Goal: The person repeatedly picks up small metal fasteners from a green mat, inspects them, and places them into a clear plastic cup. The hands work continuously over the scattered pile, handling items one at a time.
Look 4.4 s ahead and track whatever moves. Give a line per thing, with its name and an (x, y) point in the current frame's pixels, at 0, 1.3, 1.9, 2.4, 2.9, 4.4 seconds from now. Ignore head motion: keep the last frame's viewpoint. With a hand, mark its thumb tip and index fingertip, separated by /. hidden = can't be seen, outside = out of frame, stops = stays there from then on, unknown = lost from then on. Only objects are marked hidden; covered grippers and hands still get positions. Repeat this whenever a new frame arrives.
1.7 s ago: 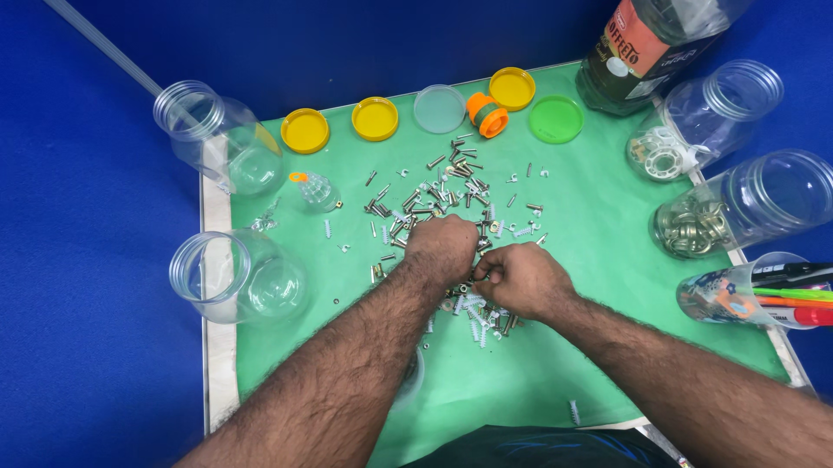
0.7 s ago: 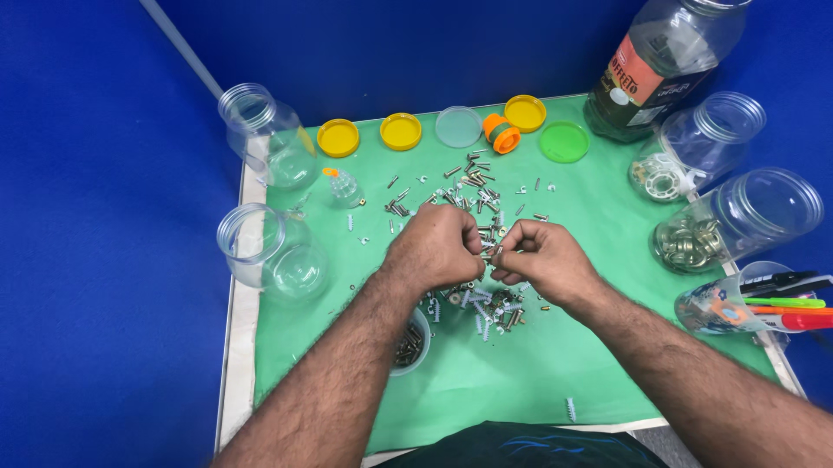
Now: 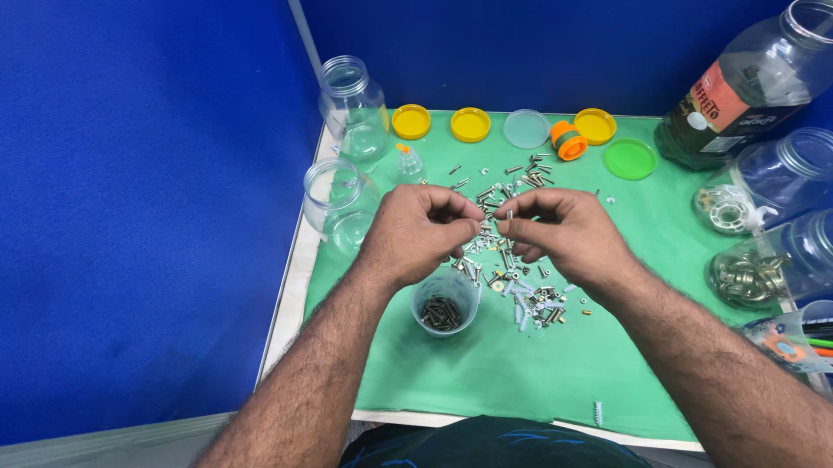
small metal screw: (505, 217) (444, 281) hidden hidden hidden hidden
small metal screw: hidden hidden hidden hidden (579, 216) (470, 256)
left hand: (474, 227)/(478, 220) (432, 280)/(426, 263) (527, 227)/(520, 214) (568, 230)/(565, 216) (566, 225)/(563, 214) (462, 267)/(458, 256)
right hand: (505, 225)/(499, 220) (451, 289)/(455, 271) (584, 254)/(592, 247) (595, 230)/(603, 221) (584, 225)/(592, 222) (472, 270)/(475, 253)

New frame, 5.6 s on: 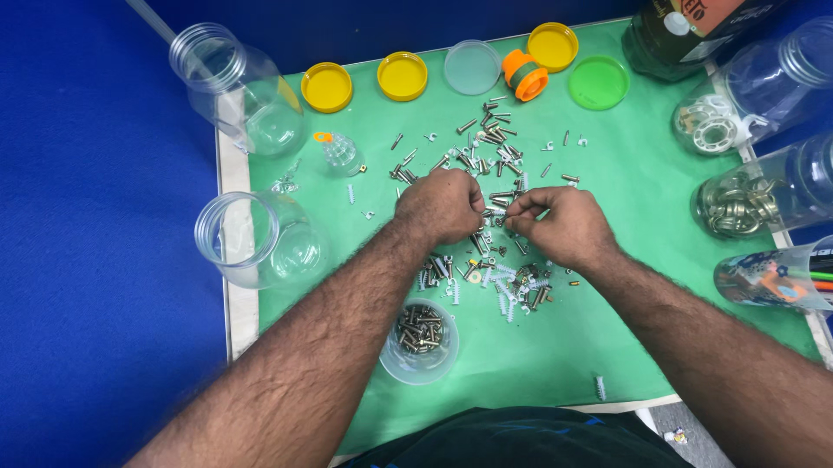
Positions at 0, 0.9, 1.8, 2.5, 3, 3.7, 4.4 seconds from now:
small metal screw: hidden (490, 199) (409, 281) hidden hidden hidden hidden
small metal screw: hidden hidden hidden hidden hidden (501, 192) (457, 229)
left hand: (472, 223)/(476, 216) (484, 207)/(490, 190) (402, 300)/(396, 279) (406, 314)/(401, 289) (478, 214)/(479, 200) (492, 191)/(486, 190) (452, 237)/(446, 230)
right hand: (512, 228)/(514, 218) (503, 206)/(497, 200) (420, 293)/(420, 273) (441, 292)/(442, 277) (517, 224)/(522, 214) (506, 206)/(510, 192) (464, 239)/(467, 226)

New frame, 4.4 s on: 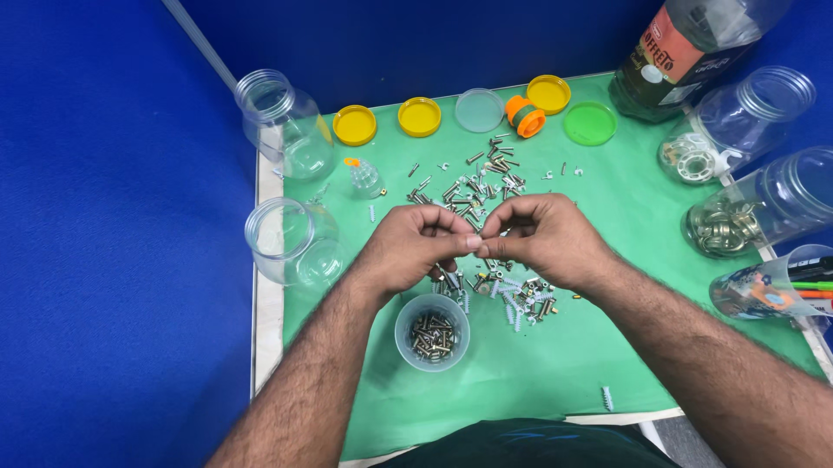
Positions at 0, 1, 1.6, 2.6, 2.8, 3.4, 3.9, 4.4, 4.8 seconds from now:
small metal screw: hidden hidden hidden hidden (521, 219) (456, 265) (424, 306) hidden hidden
left hand: (475, 244)/(469, 240) (414, 312)/(403, 296) (462, 255)/(451, 242) (517, 212)/(508, 204) (512, 215)/(504, 203) (447, 272)/(450, 257) (414, 316)/(413, 295) (407, 327)/(405, 314) (418, 298)/(414, 285)
right hand: (484, 248)/(487, 238) (437, 316)/(438, 303) (524, 271)/(529, 261) (531, 223)/(529, 214) (533, 229)/(532, 220) (472, 265)/(463, 269) (428, 321)/(432, 305) (429, 338)/(428, 315) (472, 299)/(472, 280)

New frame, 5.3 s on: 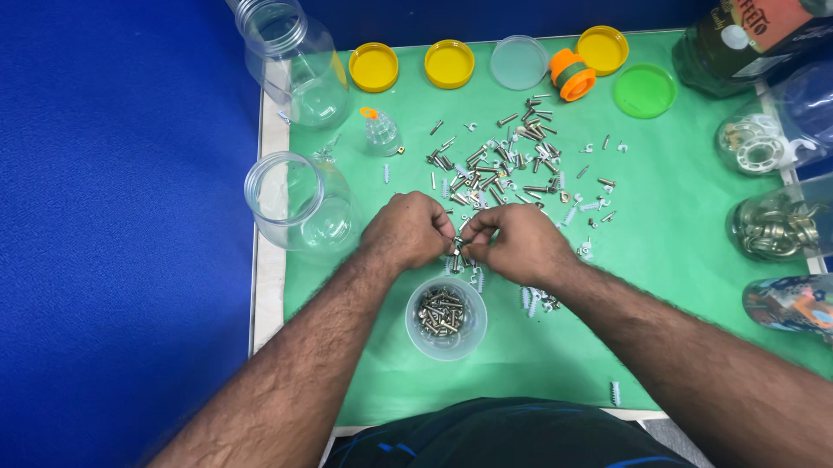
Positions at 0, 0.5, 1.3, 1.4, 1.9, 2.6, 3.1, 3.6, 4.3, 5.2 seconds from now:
small metal screw: hidden (451, 237) (459, 221) (453, 231) (431, 282) (421, 304) hidden hidden hidden hidden
small metal screw: hidden hidden hidden hidden hidden hidden hidden hidden (488, 249) (498, 223)
left hand: (447, 252)/(445, 241) (440, 246)/(439, 244) (454, 234)/(451, 219) (450, 252)/(447, 227) (427, 303)/(422, 277) (415, 325)/(412, 299) (429, 292)/(425, 270) (489, 246)/(490, 232) (486, 234)/(484, 234) (489, 225)/(492, 209)
right hand: (469, 256)/(467, 241) (464, 250)/(455, 234) (469, 228)/(469, 212) (464, 237)/(465, 224) (441, 293)/(444, 281) (429, 318)/(431, 301) (493, 266)/(499, 253) (506, 267)/(509, 257) (491, 261)/(507, 254) (503, 235)/(505, 232)

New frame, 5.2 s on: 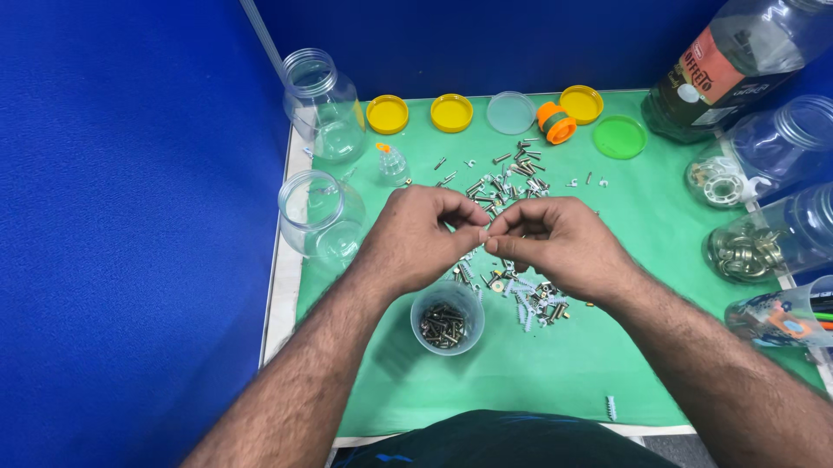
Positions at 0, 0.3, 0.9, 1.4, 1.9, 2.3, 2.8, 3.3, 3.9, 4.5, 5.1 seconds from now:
small metal screw: (485, 234) (455, 280) (450, 293) hidden hidden hidden hidden hidden hidden hidden hidden
small metal screw: hidden hidden hidden hidden hidden hidden (450, 217) (452, 208) (450, 272) hidden hidden
left hand: (478, 235)/(481, 222) (446, 287)/(447, 272) (442, 303)/(441, 286) (430, 318)/(428, 297) (429, 269)/(428, 255) (446, 226)/(445, 216) (438, 218)/(441, 216) (445, 213)/(443, 210) (442, 280)/(445, 266) (435, 305)/(435, 283) (436, 251)/(430, 237)
right hand: (490, 245)/(493, 243) (464, 292)/(471, 285) (455, 306)/(465, 296) (460, 306)/(461, 294) (496, 272)/(498, 261) (476, 231)/(479, 223) (460, 224)/(456, 216) (460, 218)/(463, 210) (458, 282)/(463, 270) (450, 304)/(457, 289) (480, 254)/(485, 245)

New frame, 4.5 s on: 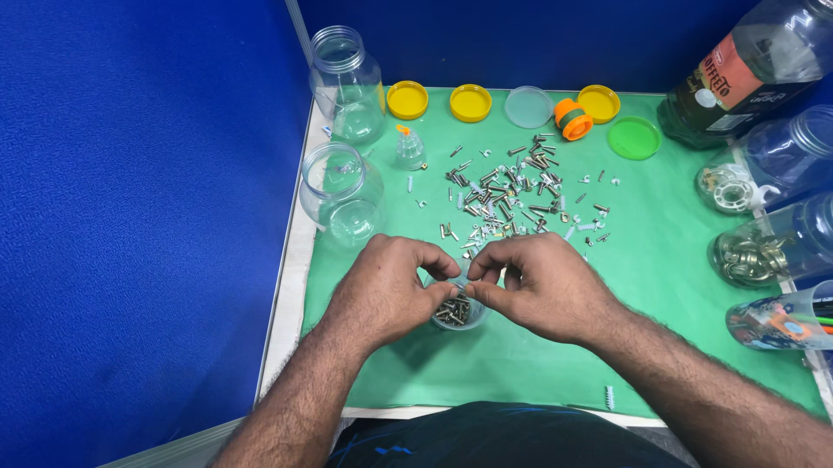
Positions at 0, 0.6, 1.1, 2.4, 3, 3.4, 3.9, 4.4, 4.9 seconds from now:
small metal screw: hidden hidden hidden (485, 235) (466, 274) hidden hidden hidden hidden
left hand: (455, 294)/(455, 273) (457, 242)/(451, 227) (467, 211)/(472, 199) (476, 241)/(471, 230) (458, 283)/(454, 268) (458, 269)/(451, 255) (471, 204)/(469, 191) (473, 196)/(464, 189) (464, 197)/(463, 192)
right hand: (469, 294)/(476, 281) (500, 247)/(504, 239) (492, 217)/(493, 209) (481, 246)/(493, 239) (468, 288)/(478, 276) (484, 278)/(490, 267) (497, 219)/(502, 211) (488, 186)/(480, 180) (480, 199)/(481, 192)

